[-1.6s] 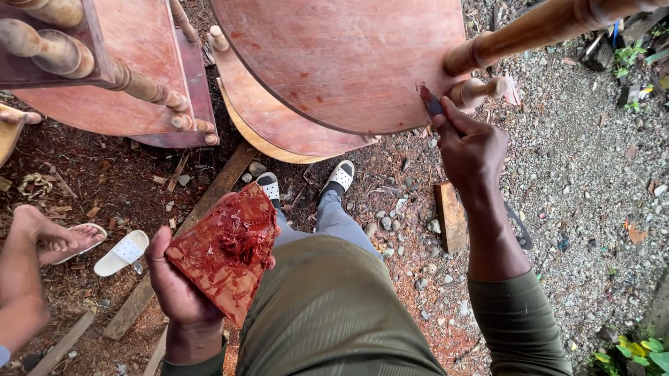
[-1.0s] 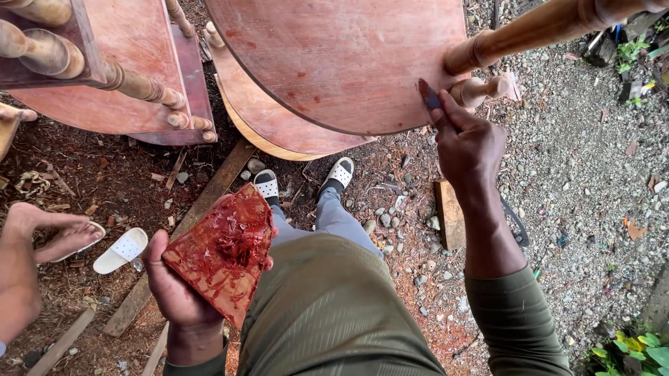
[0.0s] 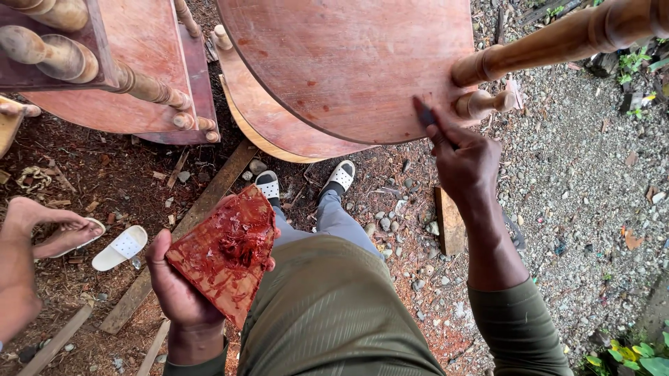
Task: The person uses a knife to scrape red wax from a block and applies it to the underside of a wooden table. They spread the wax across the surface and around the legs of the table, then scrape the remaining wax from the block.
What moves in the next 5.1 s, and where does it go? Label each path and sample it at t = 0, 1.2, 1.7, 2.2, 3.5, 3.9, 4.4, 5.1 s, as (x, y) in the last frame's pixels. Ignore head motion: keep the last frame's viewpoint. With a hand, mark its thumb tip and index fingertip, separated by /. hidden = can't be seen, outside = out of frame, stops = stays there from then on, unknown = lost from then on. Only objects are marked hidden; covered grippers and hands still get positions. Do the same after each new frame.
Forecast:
triangular wooden block smeared with red wax: (229, 252) (275, 209) (281, 182) (239, 161) (280, 183) (289, 188) (270, 183) (219, 223)
long metal knife: (425, 115) (359, 179) (324, 200) (324, 225) (377, 228) (366, 233) (411, 174) (421, 84)
left hand: (162, 232)/(226, 200) (212, 189)/(280, 167) (211, 170)/(257, 147) (150, 167)/(198, 136) (193, 178)/(250, 124) (205, 175)/(267, 123) (189, 172)/(251, 126) (165, 208)/(184, 195)
right hand: (431, 128)/(439, 108) (370, 188)/(357, 167) (333, 209)/(334, 197) (339, 241)/(329, 217) (389, 243)/(388, 220) (380, 246)/(381, 228) (429, 185)/(408, 158) (432, 106)/(426, 86)

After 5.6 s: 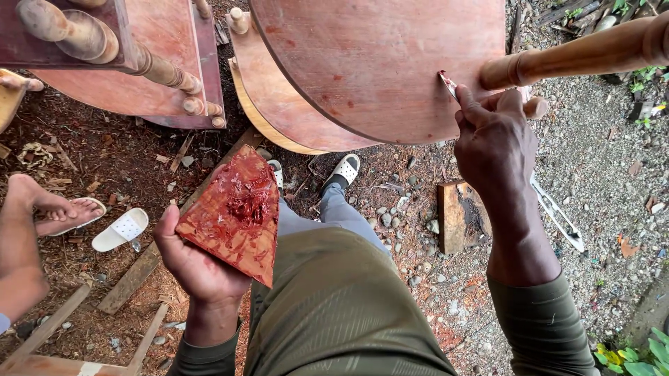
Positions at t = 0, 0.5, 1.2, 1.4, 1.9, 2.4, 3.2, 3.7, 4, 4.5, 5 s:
triangular wooden block smeared with red wax: (236, 215) (236, 216) (225, 220) (229, 220) (227, 223) (228, 226) (226, 226) (227, 225) (231, 222) (214, 227) (209, 228)
long metal knife: (452, 87) (462, 96) (457, 91) (455, 92) (462, 93) (460, 89) (450, 82) (447, 87) (446, 90) (447, 94) (452, 94)
left hand: (185, 196)/(202, 186) (181, 197)/(201, 188) (170, 203)/(196, 187) (163, 215)/(216, 180) (172, 209)/(198, 190) (172, 212)/(199, 192) (160, 221)/(218, 186) (162, 219)/(218, 186) (166, 215)/(223, 183) (146, 226)/(201, 192) (140, 226)/(197, 188)
right hand: (460, 114)/(457, 88) (462, 112)/(460, 95) (453, 100)/(463, 87) (459, 107)/(464, 129) (463, 103)/(469, 99) (453, 102)/(461, 92) (466, 109)/(460, 89) (463, 113)/(456, 88) (462, 136)/(454, 90) (469, 141)/(452, 96) (459, 110)/(457, 84)

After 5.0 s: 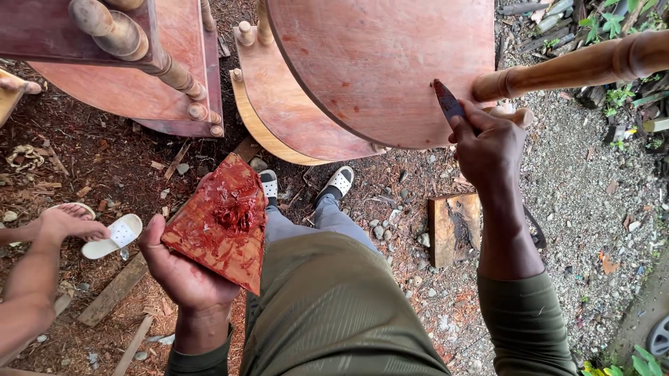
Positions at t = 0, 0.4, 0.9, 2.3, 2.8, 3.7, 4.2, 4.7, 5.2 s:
long metal knife: (450, 104) (448, 105) (439, 82) (427, 70) (422, 70) (417, 73) (422, 80) (454, 51) (450, 51)
right hand: (456, 119)/(454, 95) (453, 121)/(454, 101) (451, 98)/(444, 81) (436, 82)/(435, 64) (433, 80)/(433, 65) (425, 79)/(423, 70) (429, 90)/(426, 77) (474, 87)/(467, 54) (471, 91)/(462, 60)

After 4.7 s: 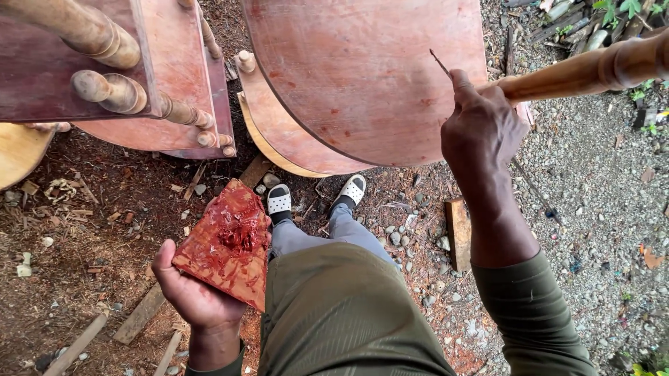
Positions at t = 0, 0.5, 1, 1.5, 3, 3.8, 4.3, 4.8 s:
triangular wooden block smeared with red wax: (228, 243) (223, 243) (225, 237) (213, 245) (210, 250) (251, 252) (303, 302) (307, 340)
long metal knife: (443, 67) (440, 67) (440, 76) (444, 84) (431, 78) hidden hidden hidden
left hand: (167, 244)/(213, 214) (162, 243)/(211, 213) (164, 238)/(214, 205) (149, 246)/(201, 213) (146, 252)/(197, 218) (190, 242)/(240, 211) (251, 298)/(289, 262) (261, 345)/(290, 309)
right hand: (467, 101)/(457, 69) (465, 104)/(453, 74) (442, 114)/(443, 74) (454, 111)/(453, 94) (437, 93)/(444, 76) unknown

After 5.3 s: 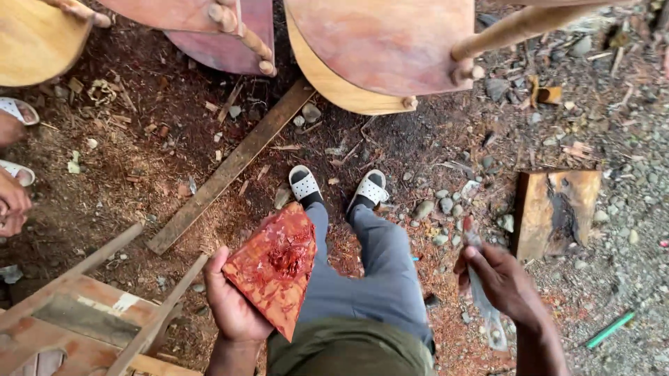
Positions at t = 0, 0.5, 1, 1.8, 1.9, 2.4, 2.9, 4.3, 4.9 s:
triangular wooden block smeared with red wax: (275, 267) (275, 175) (282, 110) (277, 81) (280, 85) (285, 82) (292, 87) (293, 94) (280, 92)
long metal knife: (480, 284) (448, 117) (361, 116) (303, 102) (312, 91) (333, 107) (320, 108) (312, 110) (338, 95)
left hand: (219, 250)/(269, 227) (239, 167)/(271, 154) (260, 102)/(273, 96) (256, 75)/(277, 64) (257, 76)/(279, 66) (262, 74)/(273, 70) (269, 76)/(289, 67) (276, 82)/(291, 71) (260, 80)/(275, 69)
right hand: (467, 254)/(457, 272) (440, 130)/(436, 125) (362, 124)/(367, 127) (313, 103)/(312, 99) (319, 95)/(315, 100) (330, 113)/(332, 122) (318, 114)/(323, 107) (313, 116)/(317, 108) (342, 100)/(340, 93)

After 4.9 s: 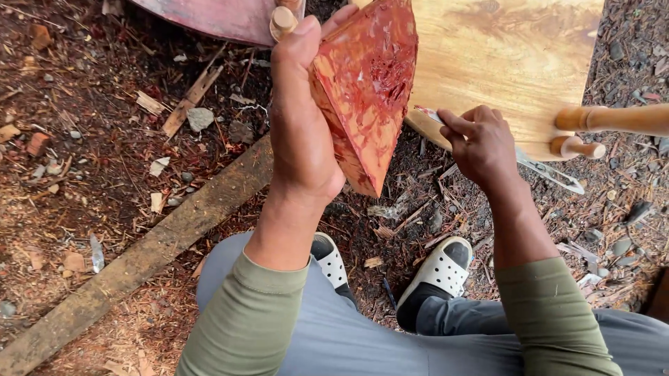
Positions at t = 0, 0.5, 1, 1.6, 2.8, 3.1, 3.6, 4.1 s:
triangular wooden block smeared with red wax: (366, 92) (363, 87) (367, 88) (378, 109) (381, 104) (376, 112) (382, 110) (386, 109)
long metal knife: (435, 116) (431, 117) (428, 121) (433, 126) (433, 124) (437, 122) (435, 123) (433, 133)
left hand: (303, 28)/(360, 3) (305, 24)/(361, 3) (302, 20)/(356, 6) (309, 39)/(358, 37) (319, 43)/(355, 47) (313, 54)/(344, 61) (320, 45)/(364, 49) (326, 44)/(365, 48)
right hand: (445, 129)/(440, 113) (441, 129)/(435, 114) (438, 135)/(433, 121) (444, 132)/(438, 129) (437, 126)/(440, 127) (443, 129)/(444, 126) (447, 133)/(437, 120) (441, 136)/(439, 125)

